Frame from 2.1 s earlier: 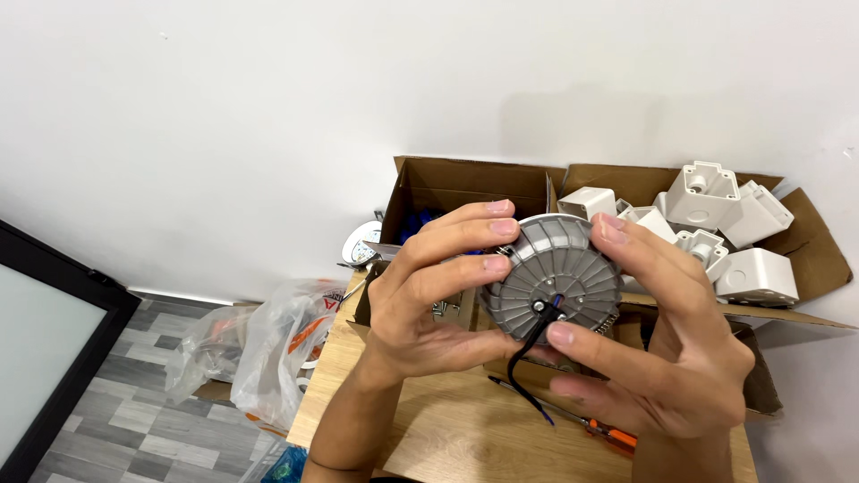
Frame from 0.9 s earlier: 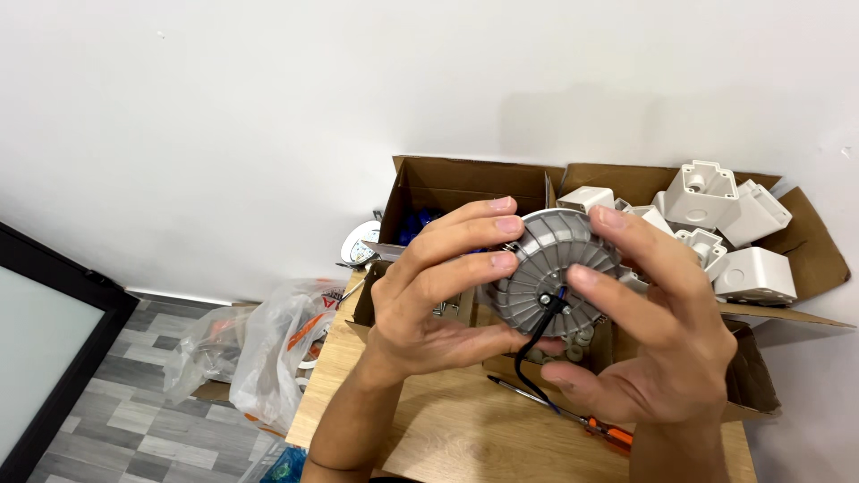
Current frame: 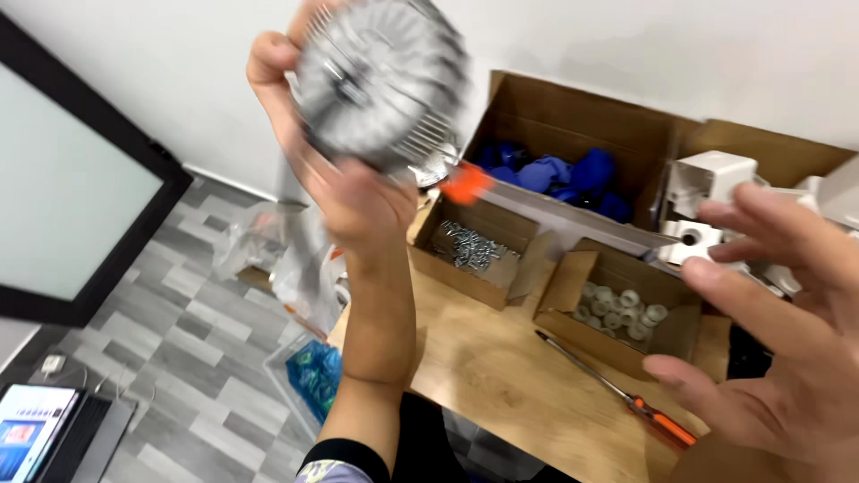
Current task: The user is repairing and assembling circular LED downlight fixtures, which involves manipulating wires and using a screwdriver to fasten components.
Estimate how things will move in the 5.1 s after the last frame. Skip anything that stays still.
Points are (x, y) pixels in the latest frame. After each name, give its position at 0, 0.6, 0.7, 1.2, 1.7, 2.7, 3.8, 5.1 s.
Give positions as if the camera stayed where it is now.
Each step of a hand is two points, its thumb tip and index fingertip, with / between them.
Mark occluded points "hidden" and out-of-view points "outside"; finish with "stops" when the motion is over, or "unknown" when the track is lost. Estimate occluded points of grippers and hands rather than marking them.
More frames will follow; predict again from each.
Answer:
round grey LED downlight with orange clips: (381, 83) (383, 65) (374, 63) (433, 156) (446, 167) (438, 163) stops
left hand: (348, 173)/(282, 47) (374, 62)/(348, 31) (388, 83)/(349, 48) (446, 168)/(425, 132) (446, 193)/(448, 154) (399, 138)/(410, 132) (350, 271)/(356, 273) (322, 273)/(317, 248)
right hand: (643, 358)/(686, 267) outside/(384, 477) (382, 482)/(387, 468) (389, 480)/(398, 462) (393, 478)/(401, 457) (393, 474)/(403, 454) (389, 473)/(393, 461) (378, 463)/(382, 459)

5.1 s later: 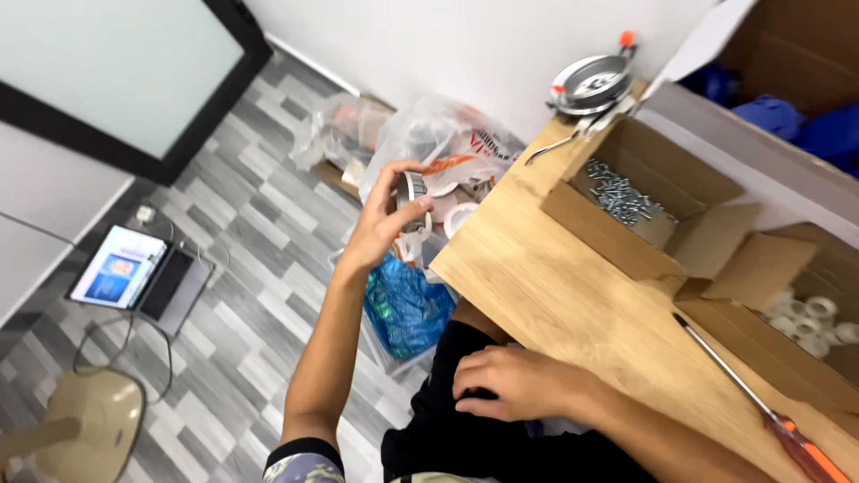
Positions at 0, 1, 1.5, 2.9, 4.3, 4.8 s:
round grey LED downlight with orange clips: (411, 204) hidden hidden outside outside outside
right hand: (459, 407)/(460, 401) outside outside outside outside outside

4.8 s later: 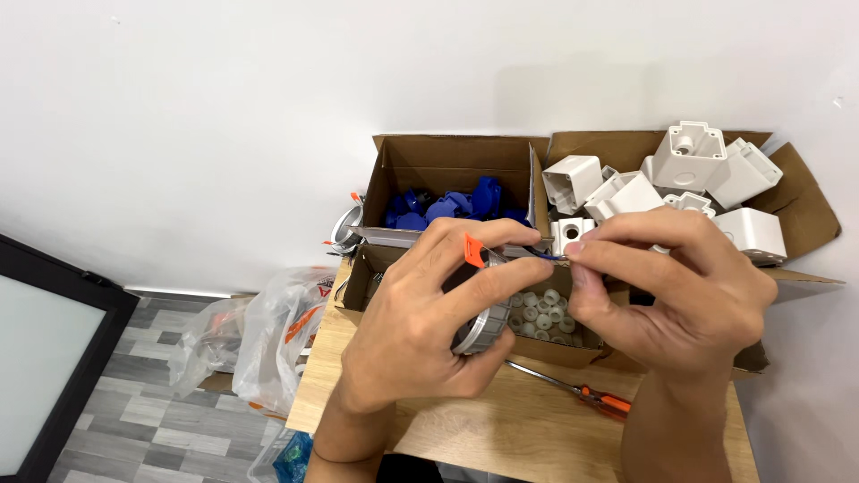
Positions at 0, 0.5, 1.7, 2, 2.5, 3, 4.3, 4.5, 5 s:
round grey LED downlight with orange clips: (482, 309) (487, 305) (480, 292) (481, 292) (485, 291) (485, 294) (493, 302) (495, 301) (460, 308)
left hand: (505, 314)/(541, 268) (510, 306)/(545, 268) (491, 283)/(532, 263) (489, 280)/(531, 265) (489, 280)/(534, 265) (493, 280)/(533, 270) (501, 293)/(549, 274) (519, 294)/(555, 270) (491, 317)/(504, 262)
right hand: (594, 234)/(575, 249) (571, 247)/(569, 244) (576, 236)/(569, 248) (573, 238)/(567, 250) (585, 245)/(573, 260) (573, 255)/(574, 265) (571, 245)/(577, 249) (581, 242)/(588, 244) (592, 270)/(662, 213)

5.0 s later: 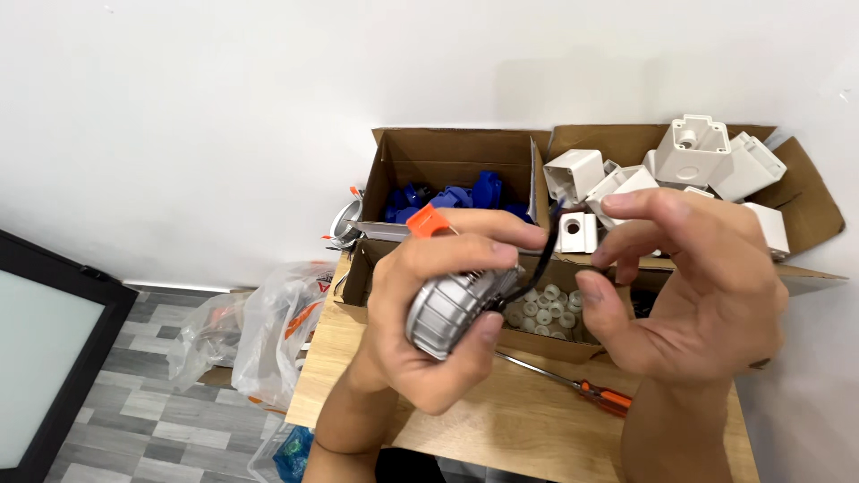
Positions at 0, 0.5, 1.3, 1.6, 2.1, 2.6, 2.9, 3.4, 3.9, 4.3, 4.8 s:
round grey LED downlight with orange clips: (460, 302) (455, 271) (462, 269) (468, 271) (470, 280) (489, 290) (485, 292) (448, 327) (413, 399) (419, 398) (426, 400)
orange-handled screwdriver: (569, 384) (569, 384) (569, 384) (569, 384) (569, 384) (569, 384) (569, 384) (569, 384) (564, 383) (548, 442) (545, 449)
left hand: (492, 311)/(505, 255) (417, 266)/(476, 208) (435, 276)/(482, 197) (447, 294)/(485, 195) (469, 317)/(490, 205) (515, 324)/(515, 222) (513, 331)/(510, 227) (438, 346)/(462, 275) (405, 398)/(424, 368) (419, 397)/(435, 370) (429, 399)/(442, 370)
right hand: (594, 264)/(666, 205) (538, 294)/(546, 261) (513, 284)/(512, 265) (518, 275)/(524, 251) (530, 269)/(521, 253) (531, 250)/(530, 245) (535, 257)/(528, 244) (599, 353)/(606, 339) (589, 403)/(585, 389) (578, 465)/(577, 445) (576, 469)/(575, 450)

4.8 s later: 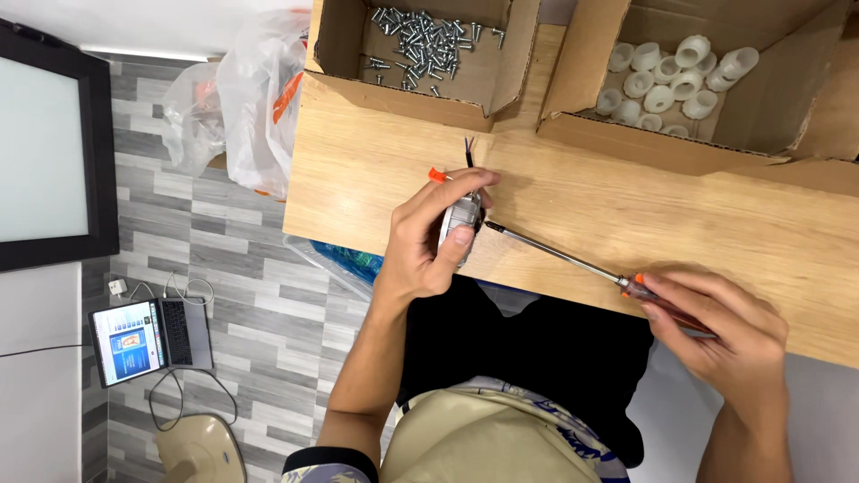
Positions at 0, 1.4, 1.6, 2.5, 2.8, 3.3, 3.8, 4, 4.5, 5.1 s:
round grey LED downlight with orange clips: (460, 224) (459, 220) (459, 221) (457, 231) (451, 226) (447, 235) (437, 230) (443, 242) (440, 227) (431, 244)
orange-handled screwdriver: (608, 275) (606, 284) (604, 284) (608, 291) (602, 291) (600, 297) (585, 299) (588, 306) (585, 292) (583, 314)
left hand: (466, 226)/(486, 180) (474, 223)/(494, 182) (478, 225)/(495, 189) (478, 234)/(497, 197) (461, 222)/(486, 182) (470, 243)/(489, 198) (459, 232)/(480, 189) (466, 248)/(487, 205) (455, 231)/(476, 190) (446, 256)/(481, 214)
right hand: (642, 298)/(650, 280) (623, 315)/(647, 288) (632, 324)/(638, 287) (647, 329)/(646, 298) (622, 317)/(645, 298) (634, 341)/(642, 301) (618, 315)/(633, 305) (626, 334)/(625, 308) (620, 317)/(642, 300) (646, 334)/(616, 321)

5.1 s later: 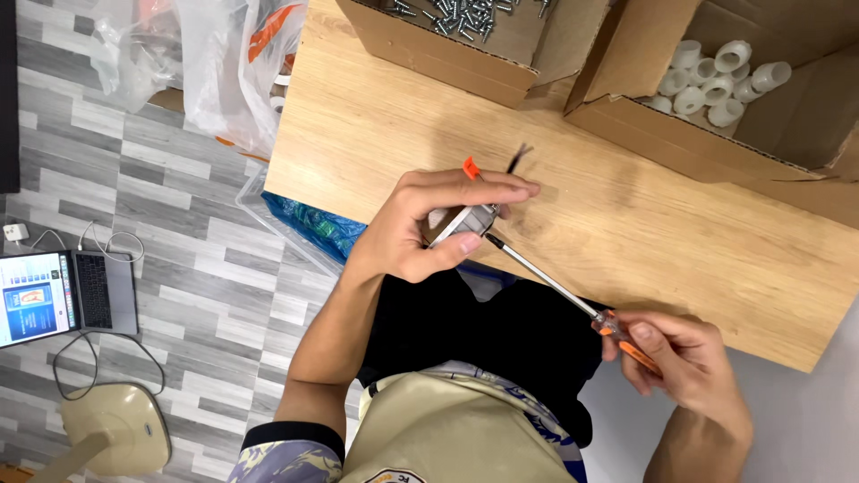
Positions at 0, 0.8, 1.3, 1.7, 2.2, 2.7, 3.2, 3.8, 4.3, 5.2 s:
round grey LED downlight with orange clips: (466, 223) (470, 215) (470, 215) (472, 214) (472, 220) (480, 221) (479, 223) (481, 220) (475, 205) (472, 205)
orange-handled screwdriver: (587, 309) (588, 311) (588, 309) (589, 308) (583, 313) (582, 318) (582, 323) (590, 313) (611, 304) (617, 307)
left hand: (486, 238)/(523, 196) (485, 230)/(517, 183) (484, 230)/(517, 184) (489, 228)/(518, 182) (490, 234)/(524, 192) (498, 235)/(531, 196) (498, 237)/(530, 197) (499, 234)/(529, 190) (489, 211)/(520, 171) (484, 206)/(515, 166)
right hand: (639, 332)/(610, 317) (605, 354)/(621, 314) (605, 350)/(621, 312) (606, 344)/(625, 315) (611, 349)/(607, 315) (604, 362)/(606, 317) (627, 356)/(603, 327) (604, 358)/(626, 328) (721, 360)/(677, 332) (699, 377)/(705, 328)

